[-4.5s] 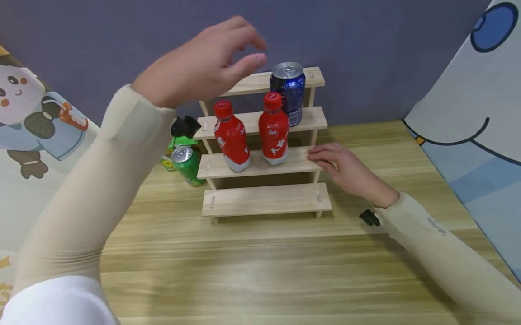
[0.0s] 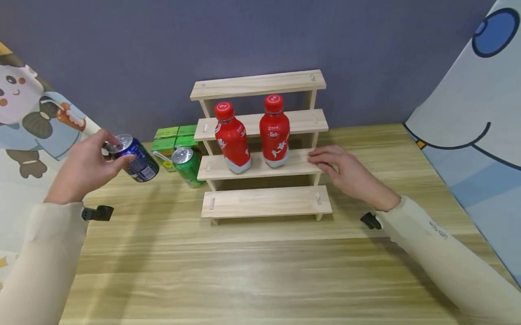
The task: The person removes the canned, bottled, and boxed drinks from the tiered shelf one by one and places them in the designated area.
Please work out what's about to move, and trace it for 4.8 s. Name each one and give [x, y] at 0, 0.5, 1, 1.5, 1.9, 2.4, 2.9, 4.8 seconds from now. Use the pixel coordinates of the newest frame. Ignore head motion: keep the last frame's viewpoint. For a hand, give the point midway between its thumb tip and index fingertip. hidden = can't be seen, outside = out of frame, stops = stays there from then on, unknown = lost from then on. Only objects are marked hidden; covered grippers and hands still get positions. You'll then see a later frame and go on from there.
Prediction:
blue soda can: [134, 159] [156, 172] [162, 168] [149, 169] stops
red drink bottle: [233, 140] [233, 140] [233, 140] [233, 140] [233, 140] [233, 140] [229, 144] [180, 183]
left hand: [125, 153] [152, 170] [161, 166] [157, 153] [177, 140] [227, 117] [218, 118] [170, 168]

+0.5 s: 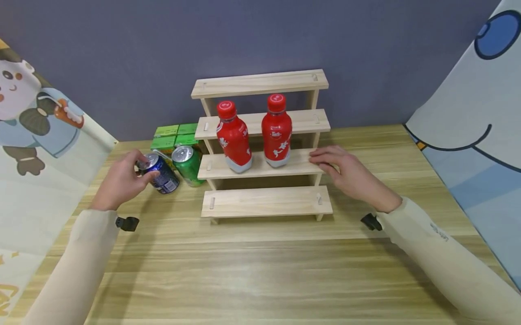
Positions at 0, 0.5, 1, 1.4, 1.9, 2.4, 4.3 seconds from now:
red drink bottle: [234, 139] [234, 139] [234, 139] [234, 139] [234, 139] [230, 143] [180, 182]
left hand: [152, 169] [161, 164] [157, 151] [178, 139] [229, 116] [220, 117] [171, 167]

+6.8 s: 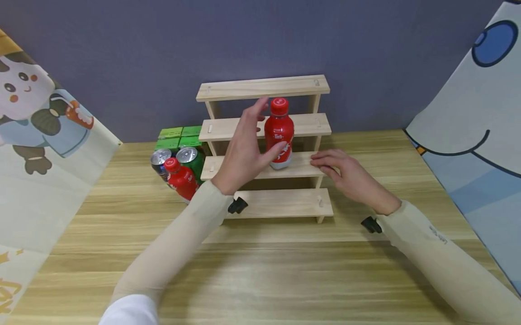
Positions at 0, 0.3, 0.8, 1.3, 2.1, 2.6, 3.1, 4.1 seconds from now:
red drink bottle: [279, 135] [280, 135] [279, 135] [265, 137] [175, 149] [128, 180] [135, 205] hidden
left hand: [280, 121] [286, 120] [286, 124] [269, 129] [166, 137] [114, 170] [125, 196] unknown

